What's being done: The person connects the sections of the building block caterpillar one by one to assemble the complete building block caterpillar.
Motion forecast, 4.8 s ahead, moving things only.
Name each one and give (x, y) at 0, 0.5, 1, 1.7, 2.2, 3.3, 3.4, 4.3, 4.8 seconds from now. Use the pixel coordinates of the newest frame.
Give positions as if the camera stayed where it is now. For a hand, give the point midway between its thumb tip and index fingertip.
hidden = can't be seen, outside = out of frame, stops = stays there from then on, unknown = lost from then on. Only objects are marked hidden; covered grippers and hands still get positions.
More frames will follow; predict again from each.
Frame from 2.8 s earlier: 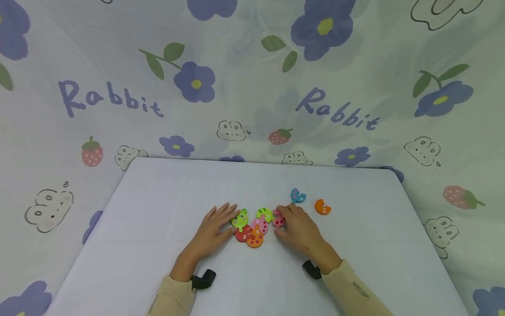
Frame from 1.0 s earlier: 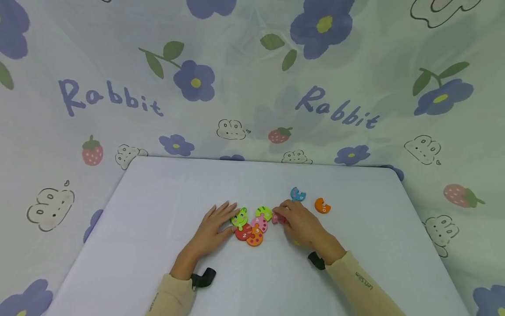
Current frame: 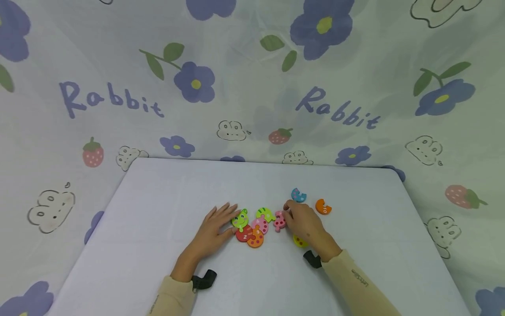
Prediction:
pink spotted caterpillar segment: (279, 220) (279, 220) (279, 220) (286, 218) (294, 220) (304, 224) stops
blue caterpillar segment: (298, 196) (298, 196) (298, 196) (298, 196) (298, 196) (298, 196) (297, 196) (285, 208) (283, 212)
right hand: (279, 215) (273, 226) (273, 226) (280, 221) (287, 222) (297, 197) (295, 196) (282, 207) (287, 216)

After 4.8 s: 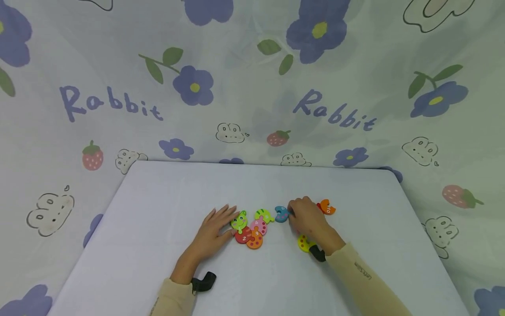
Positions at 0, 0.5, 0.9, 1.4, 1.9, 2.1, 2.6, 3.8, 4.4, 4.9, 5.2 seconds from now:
pink spotted caterpillar segment: (302, 225) (302, 225) (302, 225) (302, 225) (302, 225) (302, 225) (302, 225) (302, 225) (313, 228) stops
blue caterpillar segment: (282, 213) (278, 219) stops
right hand: (285, 217) (283, 225) (279, 225) (278, 228) (278, 230) (278, 229) (290, 225) (300, 231) (305, 230) stops

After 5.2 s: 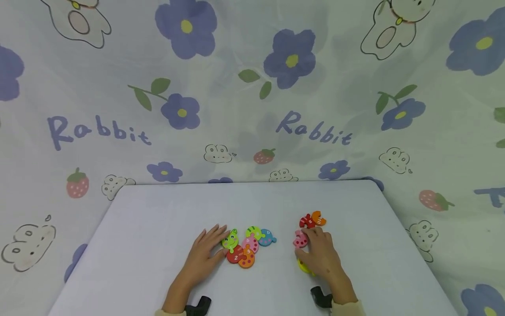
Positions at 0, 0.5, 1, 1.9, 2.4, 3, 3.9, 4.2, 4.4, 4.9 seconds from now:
yellow spotted caterpillar segment: (305, 266) (305, 266) (305, 266) (305, 257) (303, 260) (296, 256) (290, 254) (286, 245) (283, 240) (276, 239)
right hand: (295, 243) (295, 244) (298, 239) (298, 266) (301, 265) (291, 263) (282, 259) (279, 250) (276, 245) (269, 243)

